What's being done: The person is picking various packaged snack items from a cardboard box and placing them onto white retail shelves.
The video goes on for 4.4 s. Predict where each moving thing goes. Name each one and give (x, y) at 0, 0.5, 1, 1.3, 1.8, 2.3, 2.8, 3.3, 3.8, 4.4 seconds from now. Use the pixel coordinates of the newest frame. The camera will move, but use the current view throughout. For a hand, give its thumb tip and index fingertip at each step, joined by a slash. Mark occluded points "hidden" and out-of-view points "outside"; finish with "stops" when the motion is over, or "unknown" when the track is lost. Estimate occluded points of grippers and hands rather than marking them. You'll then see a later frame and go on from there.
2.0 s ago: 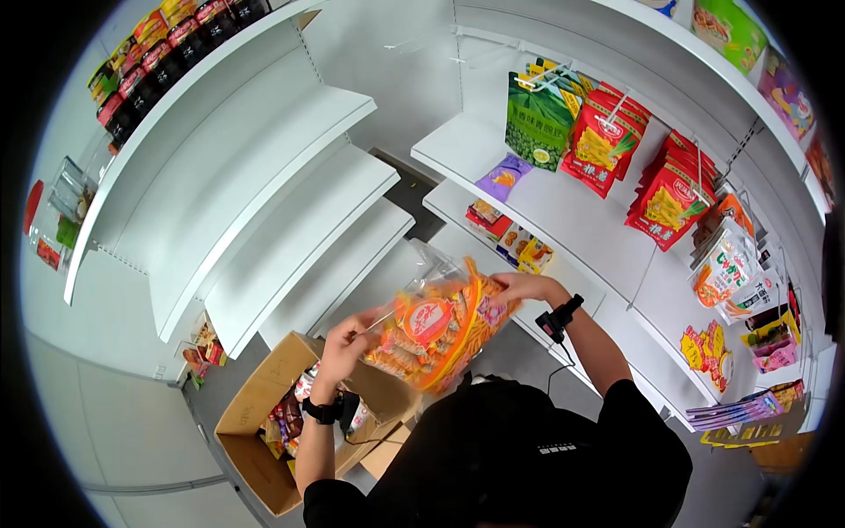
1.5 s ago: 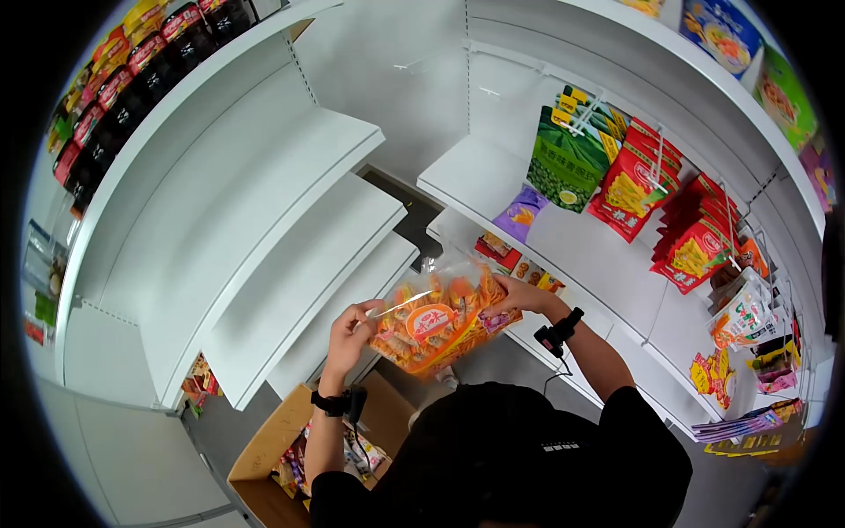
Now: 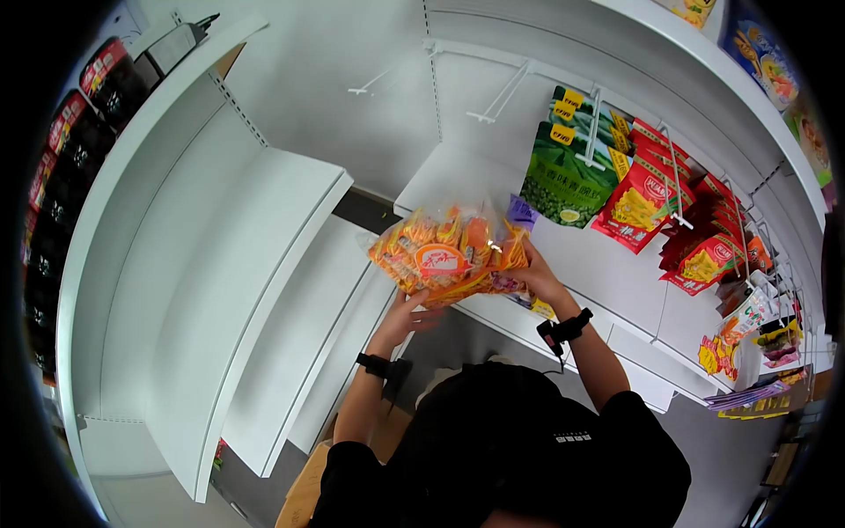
large clear bag of orange snacks: (449, 255) (438, 210) (451, 167) (471, 157) (469, 154) (482, 147) stops
small purple snack bag: (522, 213) (522, 213) (522, 213) (522, 213) (522, 213) (522, 213) (522, 213) (514, 228) (482, 213) (443, 187)
left hand: (426, 292)/(419, 284) (419, 239)/(411, 227) (424, 177)/(415, 171) (445, 164)/(432, 156) (467, 179)/(451, 171) (482, 160)/(482, 162) (479, 154)/(479, 166) (493, 198)/(493, 208) (466, 217)/(465, 214) (430, 190)/(425, 185)
right hand: (503, 272)/(503, 239) (492, 229)/(496, 201) (483, 187)/(505, 174) (480, 176)/(495, 165) (480, 170)/(488, 163) (495, 169)/(501, 168) (498, 172)/(507, 164) (521, 219)/(535, 220) (480, 210)/(491, 214) (445, 186)/(452, 186)

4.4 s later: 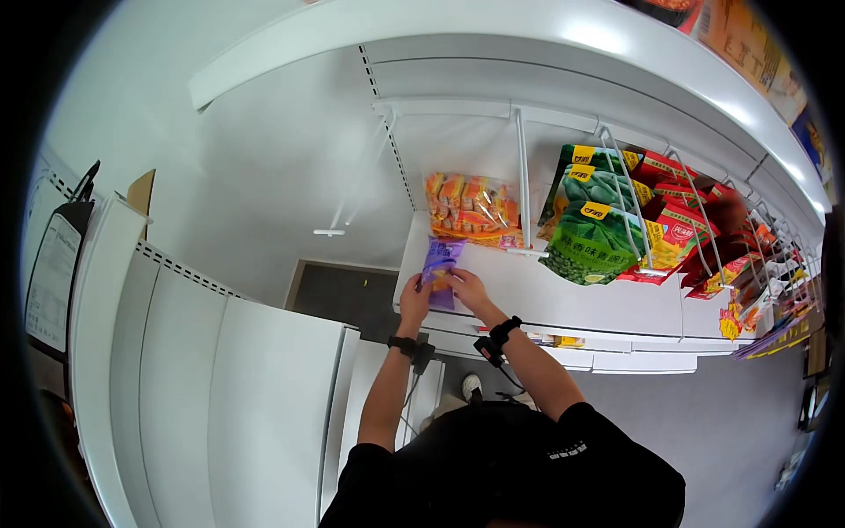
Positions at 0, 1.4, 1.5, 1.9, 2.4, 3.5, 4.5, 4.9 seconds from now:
green and red snack box: hidden hidden hidden hidden (444, 524) (444, 524) (444, 524) outside
left hand: (429, 282)/(419, 275) (457, 400)/(445, 398) (453, 417)/(443, 415) (455, 490)/(451, 488) outside outside (438, 525)/(434, 525) outside
right hand: (446, 276)/(451, 270) (526, 339)/(516, 340) (519, 346)/(508, 347) (483, 406)/(476, 406) (482, 492)/(479, 491) outside outside outside

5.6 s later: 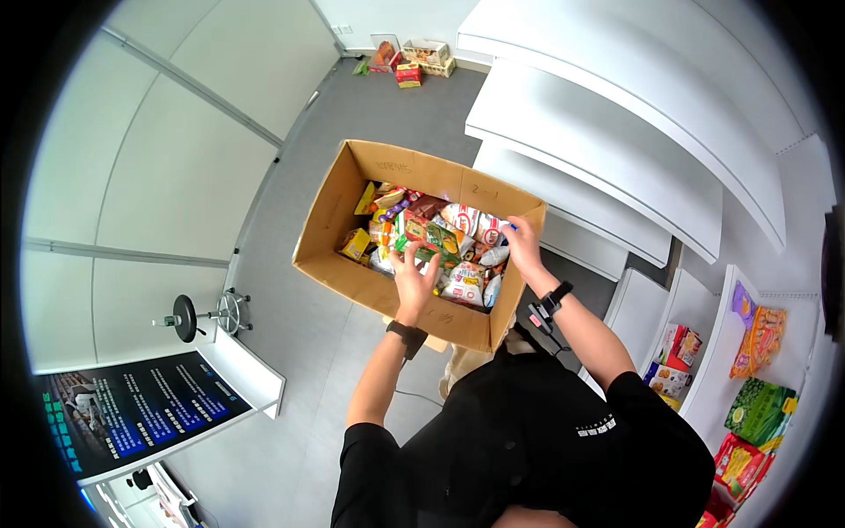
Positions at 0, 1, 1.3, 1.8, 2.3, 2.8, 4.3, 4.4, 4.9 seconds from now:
green and red snack box: (428, 239) (512, 286) (593, 327) (644, 414) (635, 436) (638, 427) (638, 427) (638, 427) hidden
left hand: (437, 257)/(422, 243) (497, 298)/(487, 276) (578, 335)/(580, 300) (616, 368)/(619, 347) (628, 381)/(631, 366) (624, 379)/(625, 361) (466, 298)/(466, 293) (465, 292)/(466, 288) (480, 245)/(477, 248)
right hand: (502, 228)/(508, 219) (534, 322)/(531, 301) (603, 367)/(597, 351) (632, 428)/(630, 422) (629, 444)/(625, 441) (618, 435)/(618, 433) (596, 284)/(582, 278) (583, 266)/(570, 262) (543, 202)/(536, 207)

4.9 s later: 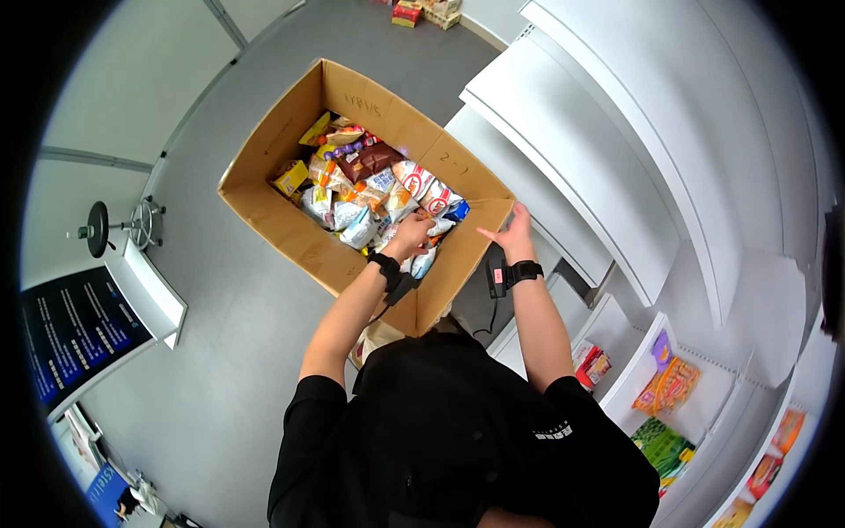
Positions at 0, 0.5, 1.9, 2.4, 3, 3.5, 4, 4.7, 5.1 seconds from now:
blue Oreo cookie box: (457, 210) (457, 210) (449, 220) (425, 224) (424, 238) (436, 282) (500, 334) (572, 408) (574, 422)
left hand: (435, 222)/(428, 222) (458, 214)/(452, 202) (445, 219)/(447, 217) (404, 227)/(411, 220) (376, 252)/(393, 236) (380, 289)/(401, 271) (440, 311)/(453, 328) (550, 409)/(551, 391) (548, 428)/(553, 408)
right hand: (518, 200)/(505, 201) (505, 197)/(493, 199) (500, 197)/(496, 198) (501, 196)/(500, 201) (505, 223)/(497, 219) (498, 274)/(489, 264) (552, 341)/(545, 326) (569, 415)/(557, 399) (560, 428)/(551, 413)

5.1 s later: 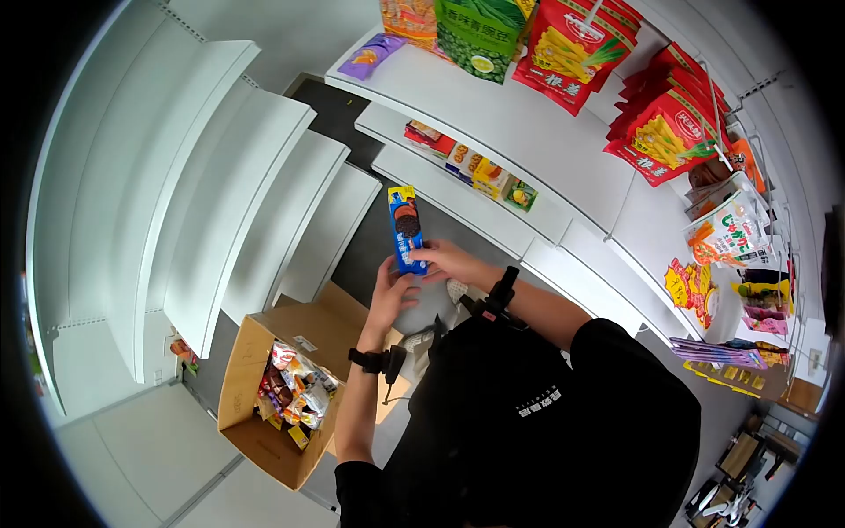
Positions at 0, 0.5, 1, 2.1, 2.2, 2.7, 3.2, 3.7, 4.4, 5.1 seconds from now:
blue Oreo cookie box: (407, 230) (525, 235) (543, 224) (534, 202) stops
left hand: (409, 275)/(397, 259) (401, 279)/(394, 266) (403, 277)/(395, 267) (358, 323)/(358, 315) (351, 330)/(351, 321) (312, 386)/(319, 377) (311, 417)/(319, 410) (308, 419)/(318, 411) (285, 405)/(295, 402) (280, 401)/(284, 398)
right hand: (414, 252)/(412, 253) (532, 247)/(527, 250) (544, 233)/(543, 232) (523, 226)/(522, 224) (520, 232)/(519, 230) (476, 244)/(471, 241) (350, 268)/(347, 267) (254, 307)/(257, 309) (230, 320)/(240, 323) (234, 332)/(247, 323)

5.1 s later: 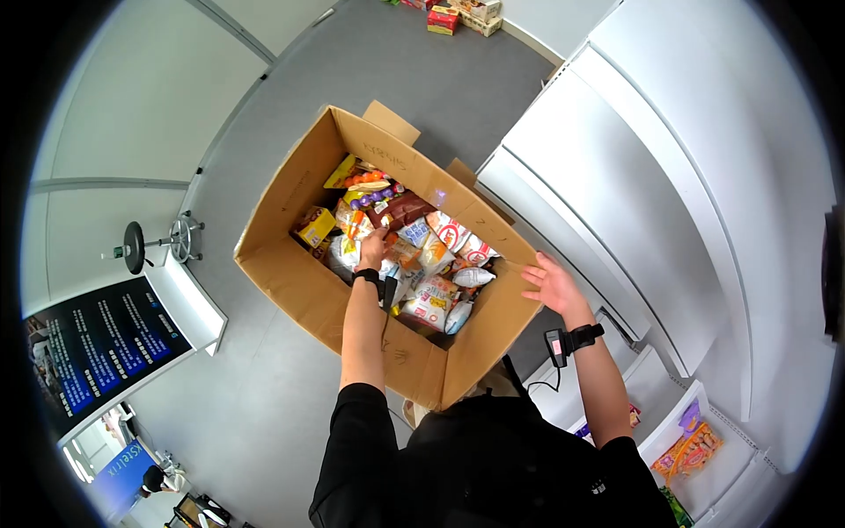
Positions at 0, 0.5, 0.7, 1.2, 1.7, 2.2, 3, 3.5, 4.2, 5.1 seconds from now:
dark brown snack bag: (400, 211) (404, 215) (405, 216) (408, 244) (413, 322) (420, 395) (559, 471) (599, 493) (652, 458) (676, 445)
left hand: (384, 228)/(386, 228) (391, 232)/(395, 233) (400, 236)/(405, 238) (385, 251)/(393, 252) (356, 338)/(363, 337) (354, 400)/(360, 404) (526, 470)/(525, 469) (584, 505)/(585, 493) (653, 466)/(650, 459) (676, 446)/(672, 440)
right hand: (540, 254)/(535, 252) (540, 254)/(537, 251) (540, 256)/(538, 252) (539, 255)/(540, 250) (484, 330)/(487, 297) (482, 420)/(464, 377) (575, 500)/(580, 481) (607, 513)/(603, 506) (656, 481)/(652, 470) (629, 493)/(624, 489)

